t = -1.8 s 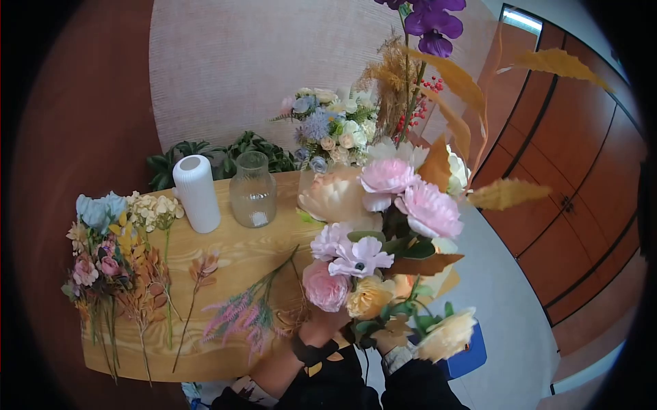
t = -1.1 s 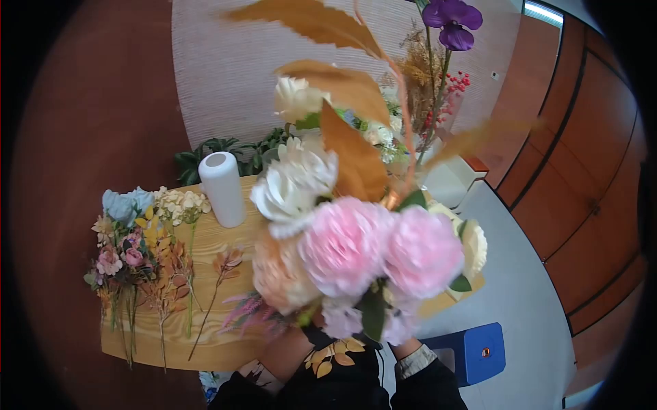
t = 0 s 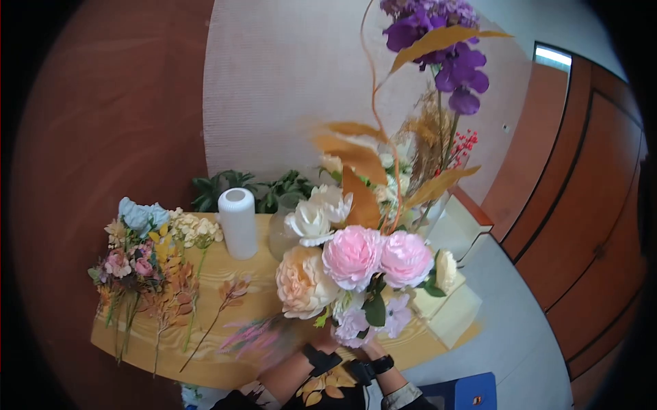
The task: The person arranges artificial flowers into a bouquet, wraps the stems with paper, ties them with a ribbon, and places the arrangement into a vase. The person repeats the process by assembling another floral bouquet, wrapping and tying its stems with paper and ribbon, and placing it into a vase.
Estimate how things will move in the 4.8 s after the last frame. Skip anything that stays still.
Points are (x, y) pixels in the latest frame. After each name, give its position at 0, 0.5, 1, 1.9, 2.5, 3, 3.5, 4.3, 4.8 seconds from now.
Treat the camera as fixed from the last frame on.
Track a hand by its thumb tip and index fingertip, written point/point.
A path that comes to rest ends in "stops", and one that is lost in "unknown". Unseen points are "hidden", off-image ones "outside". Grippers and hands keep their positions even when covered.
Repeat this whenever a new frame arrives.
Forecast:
mixed bouquet of pink and cream flowers with orange leaves: (361, 251) (373, 242) (385, 247) (374, 247) (381, 251) (390, 254) (383, 264) (373, 278) (366, 276)
peach ranunculus bunch: hidden hidden hidden hidden hidden hidden hidden (347, 334) (333, 330)
left hand: (353, 331)/(347, 312) (355, 308)/(349, 297) (351, 304)/(355, 291) (359, 307)/(350, 288) (353, 324)/(355, 308) (361, 319)/(358, 305) (340, 330)/(346, 304) (329, 336)/(340, 316) (327, 336)/(333, 316)

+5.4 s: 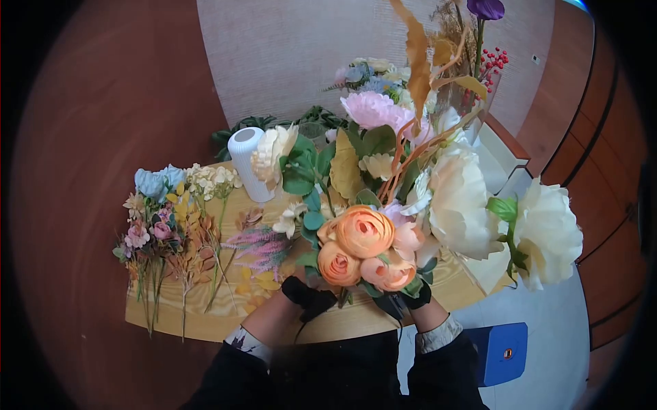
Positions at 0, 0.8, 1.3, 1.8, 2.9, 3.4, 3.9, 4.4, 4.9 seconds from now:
mixed bouquet of pink and cream flowers with orange leaves: (395, 190) (405, 148) (410, 151) (416, 160) (387, 172) (364, 204) (364, 187) (367, 184) (418, 178)
peach ranunculus bunch: (364, 248) (389, 174) (399, 173) (368, 176) (306, 202) (315, 199) (333, 204) (352, 210) (371, 216)
left hand: (353, 266)/(355, 246) (336, 251)/(360, 262) (371, 279)/(368, 269) (358, 259)/(367, 259) (351, 278)/(353, 275) (294, 275)/(304, 275) (344, 264)/(341, 251) (348, 275)/(351, 258) (364, 264)/(369, 262)
right hand: (364, 255)/(358, 240) (344, 219)/(355, 242) (345, 215)/(353, 235) (354, 238)/(352, 215) unknown

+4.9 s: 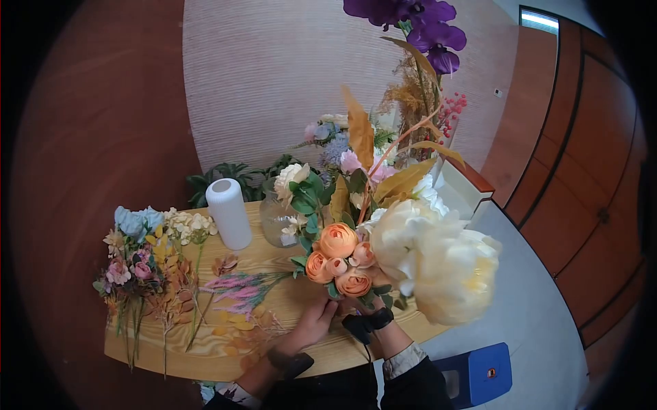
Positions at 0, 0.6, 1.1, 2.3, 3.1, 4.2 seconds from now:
mixed bouquet of pink and cream flowers with orange leaves: (380, 225) (386, 224) (390, 236) hidden (399, 226) (401, 224)
peach ranunculus bunch: (339, 261) (352, 267) (363, 287) (331, 272) (279, 288) (185, 257)
left hand: (335, 304)/(339, 303) (338, 308)/(345, 304) (332, 317)/(329, 303) (306, 292)/(271, 272) (284, 293)/(302, 290) (195, 282)/(200, 274)

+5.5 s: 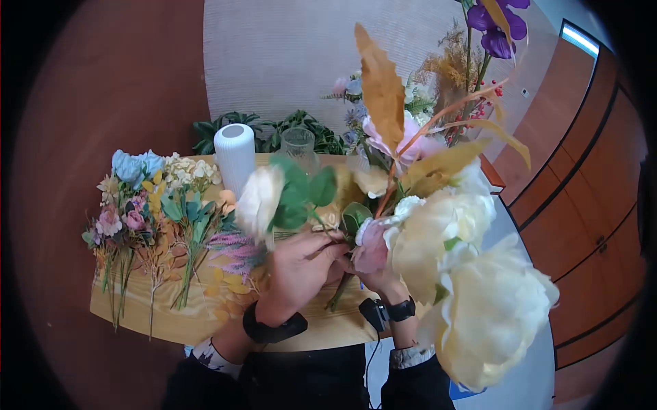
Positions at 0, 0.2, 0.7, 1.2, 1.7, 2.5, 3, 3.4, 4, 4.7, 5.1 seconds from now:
mixed bouquet of pink and cream flowers with orange leaves: (411, 215) (399, 210) (421, 217) (421, 239) (420, 225) (399, 227) (386, 241) (405, 231) (426, 240) (370, 236) (330, 240)
left hand: (339, 247)/(342, 244) (336, 247)/(339, 236) (352, 274)/(360, 259) (333, 290)/(334, 282) (343, 304)/(349, 296) (335, 299)/(338, 284) (320, 334)/(331, 314) (357, 319)/(356, 311) (361, 327)/(363, 318) (318, 344)/(324, 335) (302, 340)/(306, 327)
right hand: (346, 270)/(345, 252) (342, 266)/(340, 248) (345, 266)/(344, 250) (379, 316)/(376, 303) (361, 261)/(357, 252) (342, 283)/(338, 271) (382, 350)/(379, 340) (362, 266)/(359, 252) (364, 265)/(362, 251) (370, 294)/(369, 279) (339, 287)/(339, 270)

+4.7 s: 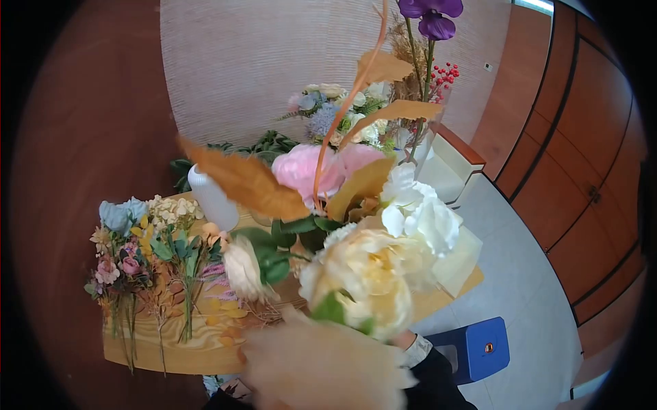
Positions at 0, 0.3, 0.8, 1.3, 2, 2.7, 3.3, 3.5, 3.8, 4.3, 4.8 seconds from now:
mixed bouquet of pink and cream flowers with orange leaves: (349, 241) (312, 253) (271, 227) (257, 220) (273, 239) (300, 196) (305, 172) (283, 180) (246, 200) (269, 216) (409, 264)
left hand: (323, 353)/(326, 344) (306, 351)/(308, 339) (308, 306)/(307, 291) (305, 306)/(306, 299) (278, 311)/(275, 287) (305, 297)/(307, 280) (302, 288)/(301, 272) (298, 288)/(301, 282) (289, 296)/(295, 293) (300, 336)/(300, 347) (333, 351)/(326, 352)
right hand: (358, 297)/(355, 282) (326, 295)/(323, 279) (296, 300)/(290, 288) (307, 296)/(303, 277) (316, 286)/(312, 274) (313, 271)/(310, 262) (294, 241)/(295, 239) (285, 249)/(286, 240) (266, 261)/(264, 258) (269, 300)/(283, 309) (340, 312)/(350, 330)

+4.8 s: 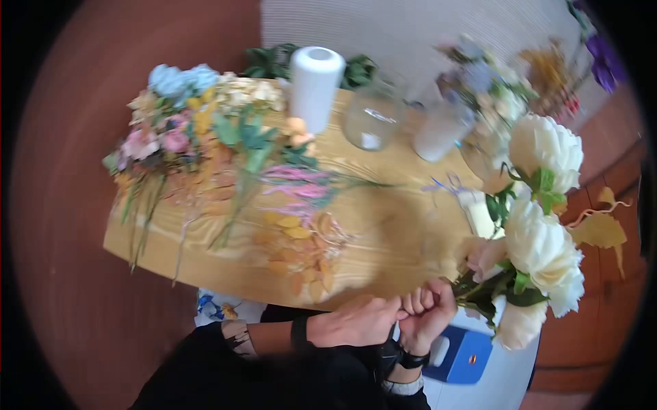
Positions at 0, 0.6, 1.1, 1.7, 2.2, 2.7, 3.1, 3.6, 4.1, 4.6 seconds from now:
mixed bouquet of pink and cream flowers with orange leaves: (518, 261) (544, 315) (533, 257) (530, 268) (528, 255) (529, 260) (533, 260) (534, 261) (534, 245) (543, 246)
thin blue ribbon: (429, 215) (429, 215) (439, 199) (449, 205) (459, 238) (461, 234) (475, 236) (443, 258) (433, 274) (438, 270)
left hand: (400, 318)/(388, 314) (428, 254)/(432, 254) (434, 201)/(428, 200) (445, 211)/(441, 213) (469, 237)/(466, 236) (474, 237)/(474, 233) (495, 243)/(497, 234) (445, 299)/(448, 293) (423, 285)/(432, 270) (447, 285)/(429, 297)
right hand: (436, 280)/(438, 303) (510, 301)/(505, 318) (492, 256)/(492, 274) (492, 262)/(491, 278) (488, 247)/(487, 268) (498, 247)/(494, 272) (497, 248)/(493, 271) (499, 243)/(488, 264) (489, 241)/(483, 269) (488, 244)/(485, 272)

